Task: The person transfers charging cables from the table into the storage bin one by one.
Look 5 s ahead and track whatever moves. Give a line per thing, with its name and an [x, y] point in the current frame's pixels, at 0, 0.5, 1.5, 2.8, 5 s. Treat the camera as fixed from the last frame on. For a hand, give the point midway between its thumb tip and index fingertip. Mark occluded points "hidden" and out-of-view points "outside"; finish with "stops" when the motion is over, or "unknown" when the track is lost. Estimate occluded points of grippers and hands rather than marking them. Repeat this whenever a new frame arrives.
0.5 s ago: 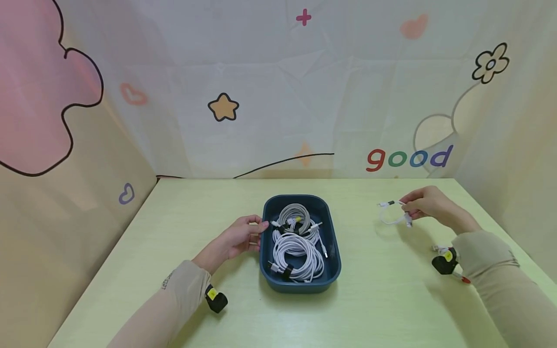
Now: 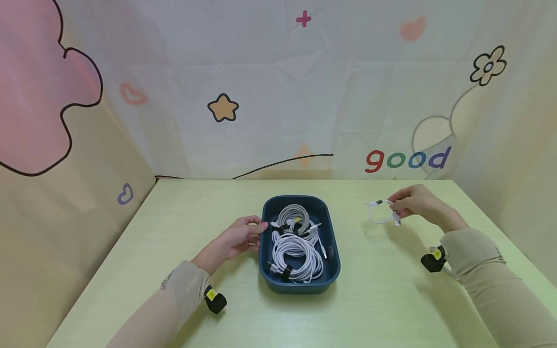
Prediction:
small white coiled cable with black tie: [382, 212] [375, 211] [355, 212] [321, 216] [309, 228]
right hand: [383, 203] [376, 201] [357, 202] [326, 203] [446, 248]

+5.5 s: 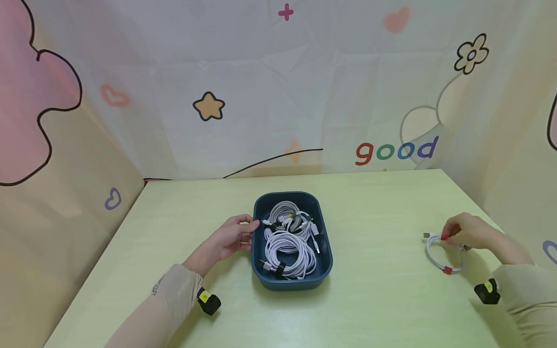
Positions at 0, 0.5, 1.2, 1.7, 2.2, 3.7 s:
white coiled cable with red ties: [445, 253] [439, 246] [411, 234] [396, 229] [385, 225] hidden
right hand: [435, 238] [430, 230] [404, 219] [391, 215] [380, 211] unknown

